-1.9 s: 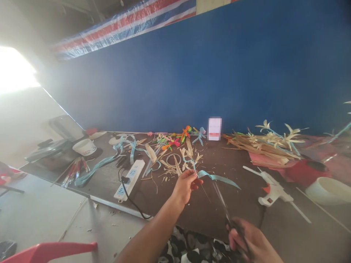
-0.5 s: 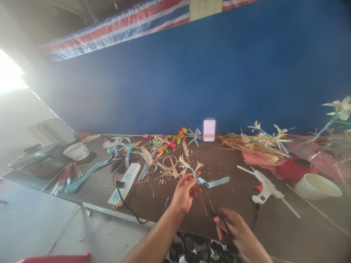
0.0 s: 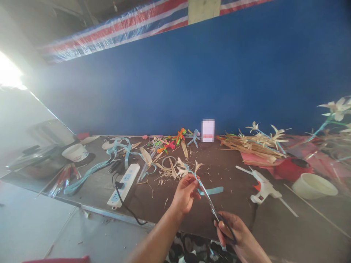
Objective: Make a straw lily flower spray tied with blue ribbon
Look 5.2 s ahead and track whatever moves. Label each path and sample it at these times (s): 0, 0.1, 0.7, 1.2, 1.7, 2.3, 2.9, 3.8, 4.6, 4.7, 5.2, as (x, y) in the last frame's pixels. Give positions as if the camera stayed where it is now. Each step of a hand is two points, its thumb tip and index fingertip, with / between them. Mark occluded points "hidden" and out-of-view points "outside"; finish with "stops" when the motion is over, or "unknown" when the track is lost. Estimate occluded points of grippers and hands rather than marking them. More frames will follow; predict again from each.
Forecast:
black-handled scissors: (214, 212) (214, 212) (213, 215) (213, 215) (213, 210) (213, 207) (210, 203) (207, 200) (205, 199) stops
short blue ribbon piece: (212, 191) (213, 191) (212, 191) (217, 198) (219, 200) (220, 202) (218, 202) hidden hidden hidden hidden
left hand: (198, 181)/(197, 179) (198, 181)/(196, 179) (197, 184)/(195, 182) (200, 185)/(198, 185) (202, 185)/(198, 186) (201, 184)/(197, 185) (200, 182)/(196, 183) (198, 180)/(194, 182) (195, 182)/(193, 183) stops
right hand: (219, 221)/(219, 227) (219, 222)/(219, 228) (215, 225)/(219, 231) (215, 223)/(216, 227) (219, 217)/(214, 225) (221, 211)/(214, 222) (216, 210)/(214, 218) (210, 208)/(207, 215) (207, 207)/(206, 212) (206, 208)/(206, 214) (207, 206)/(204, 215)

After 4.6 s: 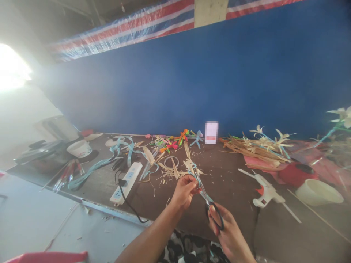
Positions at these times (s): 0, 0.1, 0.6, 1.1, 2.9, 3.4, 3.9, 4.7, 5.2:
straw lily flower spray: (192, 169) (192, 169) (190, 169) (190, 169) hidden hidden (216, 172) (210, 171) (206, 167)
black-handled scissors: (208, 199) (207, 199) (205, 200) (205, 202) hidden hidden hidden (230, 212) (221, 204)

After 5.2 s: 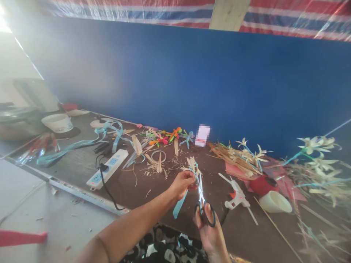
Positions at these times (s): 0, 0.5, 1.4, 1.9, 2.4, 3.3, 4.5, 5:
straw lily flower spray: (192, 167) (190, 166) (187, 166) (188, 160) (190, 163) (182, 160) (190, 167) (189, 167)
black-handled scissors: (202, 201) (199, 198) (209, 203) (271, 234) stops
short blue ribbon piece: (179, 205) (180, 204) (179, 202) (180, 195) (175, 193) (203, 160) (208, 167) (208, 167)
left hand: (198, 180)/(195, 179) (196, 180)/(193, 180) (192, 176)/(190, 177) (191, 170)/(190, 169) (191, 173)/(192, 171) (185, 174)/(185, 173) (194, 180)/(193, 181) (192, 180)/(192, 179)
right hand: (207, 205)/(201, 210) (205, 203)/(202, 214) (217, 215)/(207, 212) (269, 239)/(284, 256) unknown

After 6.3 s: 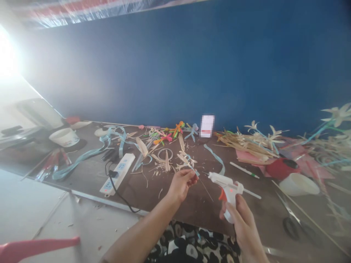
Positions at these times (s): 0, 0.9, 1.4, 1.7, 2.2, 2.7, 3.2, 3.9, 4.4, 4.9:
straw lily flower spray: (189, 163) (188, 164) (189, 164) (189, 164) (190, 165) (190, 165) (191, 166) (193, 167) (195, 167) (191, 165)
white hot glue gun: (228, 188) (227, 193) (227, 192) (228, 194) (228, 194) (228, 195) (226, 196) (225, 202) (228, 203) (258, 191)
left hand: (195, 172)/(196, 172) (194, 174)/(195, 174) (195, 175)/(197, 176) stops
right hand: (229, 202)/(225, 199) (225, 209)/(228, 195) (225, 208)/(229, 192) (228, 211)/(233, 193) (229, 210)/(234, 194) (228, 211)/(234, 194) (227, 212)/(230, 204) (230, 216)/(232, 204) (231, 217)/(234, 206) (253, 204)/(251, 198)

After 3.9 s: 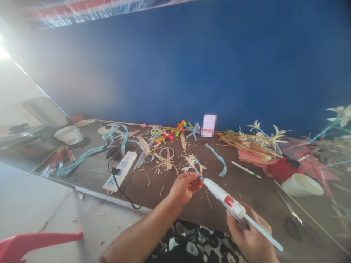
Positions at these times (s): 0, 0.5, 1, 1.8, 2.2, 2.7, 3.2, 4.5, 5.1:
straw lily flower spray: (194, 165) (196, 166) (193, 164) (196, 161) (197, 163) (200, 164) (201, 164) (197, 160) (201, 162)
white hot glue gun: (227, 200) (229, 201) (259, 190) (257, 180) (260, 181) stops
left hand: (198, 174)/(199, 175) (200, 176)/(201, 177) (199, 174)/(199, 175) (202, 172)/(203, 174) (202, 175)/(204, 176) (201, 175)/(203, 176) (203, 179)/(205, 177) (203, 176)/(203, 178) (201, 177)/(204, 178)
right hand: (232, 214)/(233, 203) (232, 215)/(235, 204) (255, 203)/(253, 197) (251, 190)/(254, 189) (209, 191)/(208, 191) (206, 187)/(204, 188) (210, 187)/(207, 190) (206, 187)/(204, 189) (206, 187)/(203, 190)

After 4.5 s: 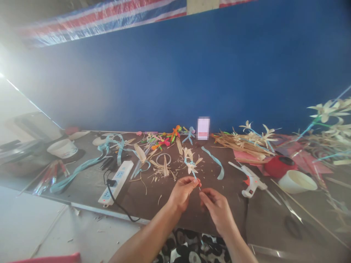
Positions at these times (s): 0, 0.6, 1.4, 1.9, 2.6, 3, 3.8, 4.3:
straw lily flower spray: (191, 165) (196, 166) (197, 165) (196, 166) (199, 173) (201, 171) (201, 173) (207, 171)
right hand: (202, 193)/(200, 194) (202, 192)/(200, 196) (203, 195)/(202, 197) (199, 194)/(197, 196) (201, 194)/(198, 189) (200, 194)/(197, 188) stops

